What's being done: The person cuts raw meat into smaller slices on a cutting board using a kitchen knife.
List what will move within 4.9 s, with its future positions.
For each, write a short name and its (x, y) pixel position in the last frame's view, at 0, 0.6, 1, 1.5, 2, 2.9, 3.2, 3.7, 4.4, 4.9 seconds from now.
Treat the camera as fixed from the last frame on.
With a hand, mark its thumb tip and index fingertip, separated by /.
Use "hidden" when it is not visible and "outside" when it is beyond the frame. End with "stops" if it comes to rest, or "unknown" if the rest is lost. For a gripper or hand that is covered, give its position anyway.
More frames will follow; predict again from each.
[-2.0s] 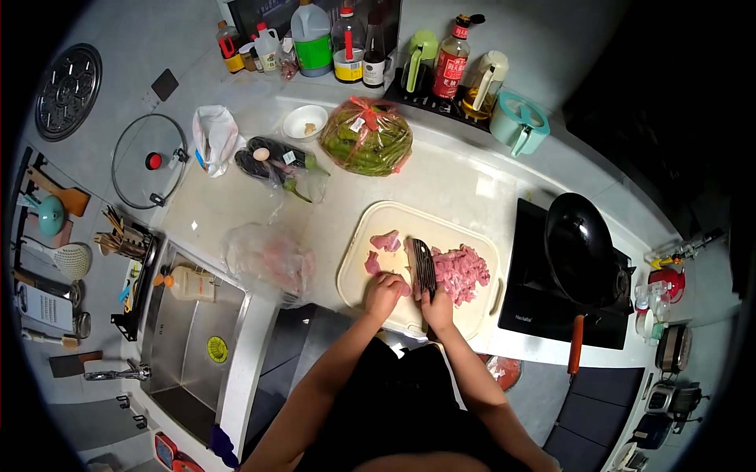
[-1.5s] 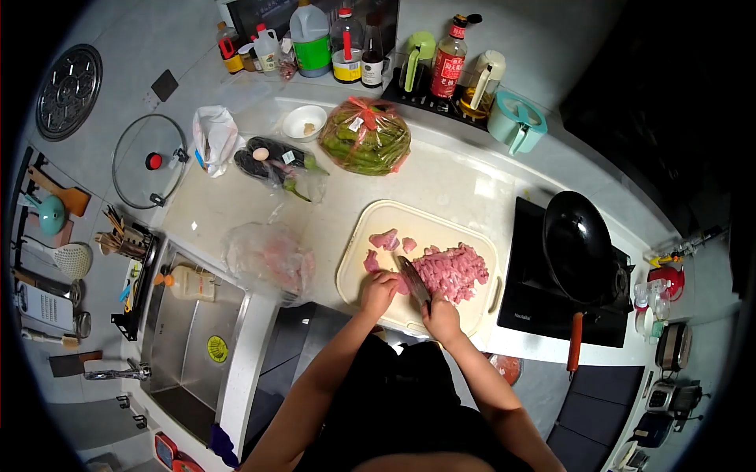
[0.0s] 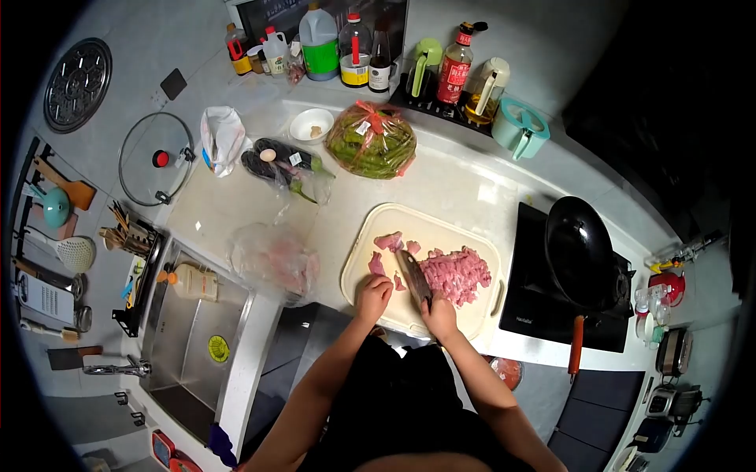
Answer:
kitchen cleaver: (416, 281) (400, 271) (407, 284) (405, 276) (423, 283) (430, 288) (436, 288) (419, 287) (420, 286) (417, 268)
raw meat chunk: (376, 263) (376, 263) (376, 263) (376, 263) (376, 263) (374, 260) (400, 277) (405, 288) stops
left hand: (391, 287)/(392, 286) (396, 287)/(397, 285) (397, 287)/(396, 280) (397, 284)/(395, 280) (395, 291)/(396, 281) (379, 262)/(376, 258) (406, 299)/(405, 288) (403, 290)/(404, 285) (403, 290)/(406, 288) (403, 291)/(404, 293)
right hand: (423, 300)/(431, 296) (405, 288)/(414, 286) (415, 303)/(427, 298) (409, 295)/(420, 293) (427, 303)/(435, 299) (435, 309)/(439, 304) (439, 310)/(443, 305) (425, 309)/(435, 304) (428, 306)/(437, 307) (419, 289)/(427, 293)

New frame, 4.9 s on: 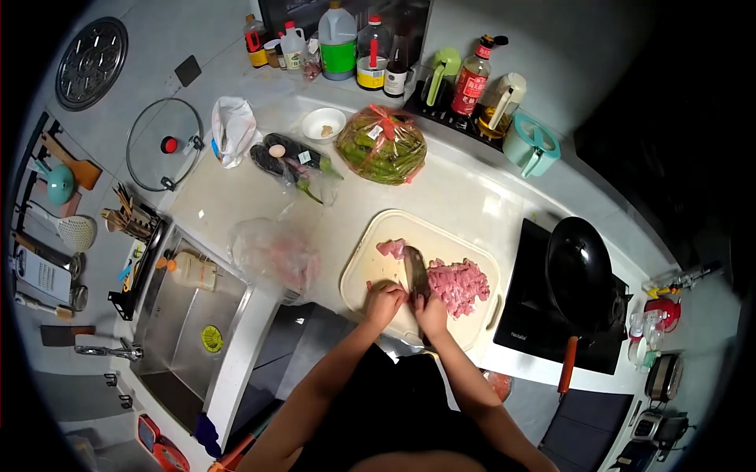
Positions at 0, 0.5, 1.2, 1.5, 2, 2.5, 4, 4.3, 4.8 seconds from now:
kitchen cleaver: (417, 276) (409, 292) (406, 295) (419, 282) (427, 293) (452, 291) (431, 291) (414, 296) (391, 277)
raw meat chunk: (415, 255) (415, 255) (415, 255) (415, 255) (415, 255) (413, 249) (400, 294) (397, 297) (393, 297)
left hand: (402, 298)/(402, 300) (399, 297)/(399, 297) (399, 299)/(397, 299) (396, 300)/(398, 299) (383, 290)/(385, 287) (411, 257)/(411, 254) (406, 305)/(404, 300) (394, 305)/(394, 301) (394, 301)/(395, 297)
right hand: (418, 298)/(426, 302) (418, 313)/(426, 313) (416, 316)/(425, 315) (423, 302)/(430, 304) (434, 310)/(440, 309) (450, 311)/(448, 314) (434, 313)/(438, 310) (423, 318)/(430, 315) (400, 301)/(408, 301)

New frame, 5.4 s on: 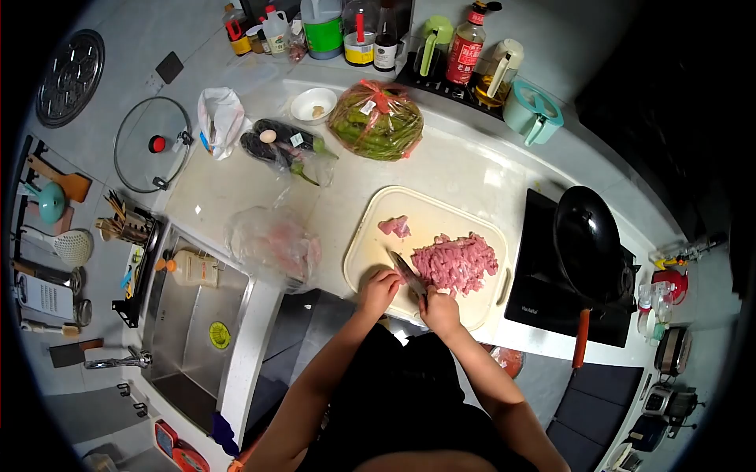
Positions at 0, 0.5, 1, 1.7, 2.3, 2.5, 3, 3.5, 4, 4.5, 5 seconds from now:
kitchen cleaver: (410, 276) (414, 256) (410, 279) (414, 274) (446, 265) (436, 269) (440, 265) (419, 277) (425, 260) (400, 260) (412, 276)
raw meat chunk: (387, 225) (387, 225) (387, 225) (387, 225) (392, 226) (385, 227) (398, 274) stops
left hand: (398, 282)/(398, 279) (400, 281)/(402, 279) (399, 281)/(398, 279) (379, 271)/(379, 267) (394, 228)/(390, 220) (385, 222)/(386, 221) (406, 291)/(412, 281) (403, 281)/(403, 277) stops
right hand: (421, 298)/(430, 296) (420, 276)/(427, 279) (420, 298)/(430, 297) (423, 294)/(430, 292) (452, 287)/(456, 284) (442, 290)/(447, 288) (443, 287)/(447, 290) (428, 298)/(436, 299) (430, 281)/(436, 284) (410, 281)/(419, 281) (425, 298)/(435, 298)

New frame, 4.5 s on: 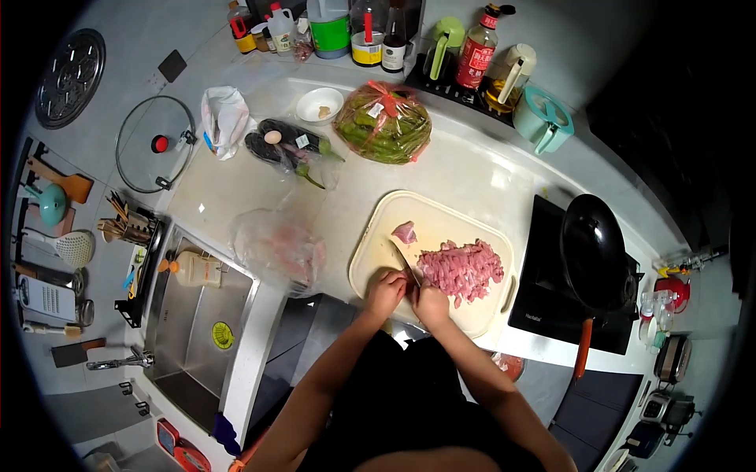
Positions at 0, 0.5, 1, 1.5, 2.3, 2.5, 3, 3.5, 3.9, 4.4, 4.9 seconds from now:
kitchen cleaver: (406, 267) (418, 284) (421, 271) (408, 268) (411, 280) (417, 257) (424, 276) (424, 292) (442, 278) (443, 280) (427, 273)
raw meat chunk: (404, 232) (404, 232) (404, 232) (404, 232) (404, 232) (404, 232) (404, 232) (406, 233) (400, 239) (402, 244) (412, 278)
left hand: (404, 285)/(405, 282) (405, 285)/(405, 282) (400, 285)/(401, 281) (400, 282)/(400, 281) (399, 282)/(399, 280) (399, 281)/(402, 279) (393, 272)/(393, 267) (411, 231)/(396, 233) (395, 232)/(383, 235) (406, 256)/(402, 249) (413, 280)/(414, 278)
right hand: (415, 288)/(425, 288) (431, 306)/(440, 306) (429, 291)/(437, 292) (414, 290)/(421, 289) (418, 298)/(426, 293) (418, 277)/(425, 281) (430, 296)/(437, 291) (434, 310)/(437, 306) (448, 296)/(449, 296) (447, 302)/(447, 303) (431, 295)/(439, 295)

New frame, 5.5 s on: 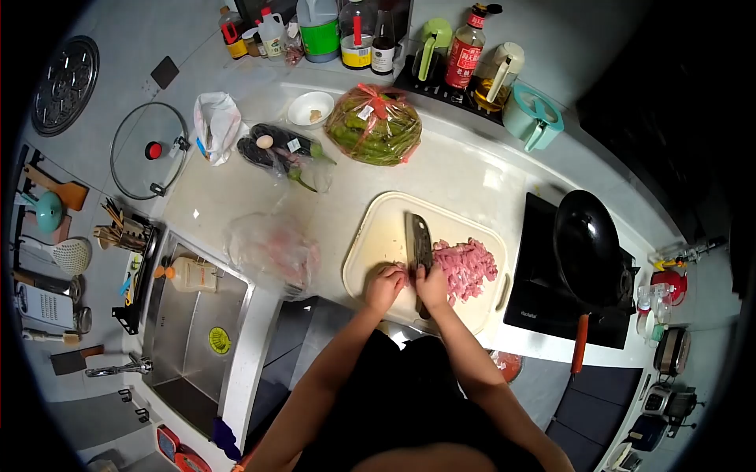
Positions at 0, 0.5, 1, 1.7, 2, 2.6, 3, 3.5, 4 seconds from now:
kitchen cleaver: (419, 248) (414, 273) (417, 253) (401, 248) (417, 270) (394, 254) (420, 274) (409, 276) (414, 271)
right hand: (420, 266)/(428, 266) (422, 295)/(432, 295) (421, 270)/(426, 273) (407, 270)/(415, 275) (427, 293)/(434, 294) (404, 278)/(413, 278) (427, 295)/(436, 297) (417, 295)/(427, 298) (421, 293)/(429, 295)

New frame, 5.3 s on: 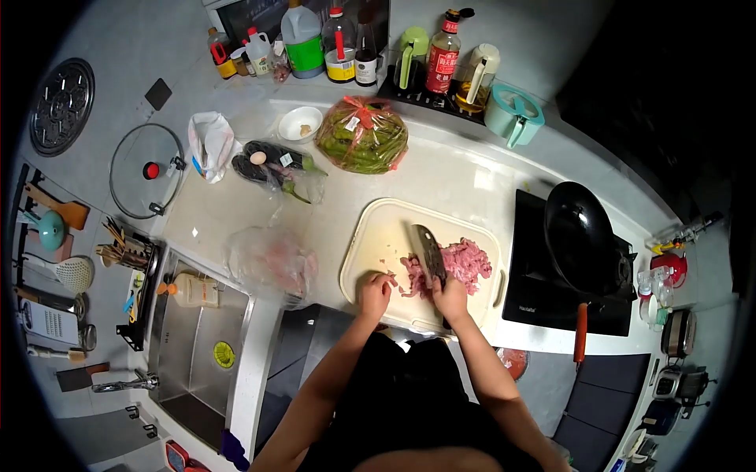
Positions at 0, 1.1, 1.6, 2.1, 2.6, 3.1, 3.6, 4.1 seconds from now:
kitchen cleaver: (429, 257) (493, 267) (505, 266) (489, 270) (452, 276) (462, 270) (472, 274) (479, 282)
pile of sliced raw meat: (455, 267) (445, 268) (454, 266) (440, 259) (416, 253) (405, 252) (400, 250) (404, 256)
left hand: (389, 282)/(391, 281) (454, 299)/(460, 287) (472, 286)/(472, 280) (437, 291)/(442, 278) (417, 275)/(422, 265) (415, 257)/(427, 242) (437, 280)/(444, 267) (458, 290)/(465, 282)
right hand: (435, 278)/(442, 279) (493, 290)/(496, 293) (505, 288)/(510, 289) (490, 288)/(495, 291) (449, 294)/(454, 298) (456, 290)/(460, 296) (471, 296)/(479, 294) (483, 304)/(490, 300)

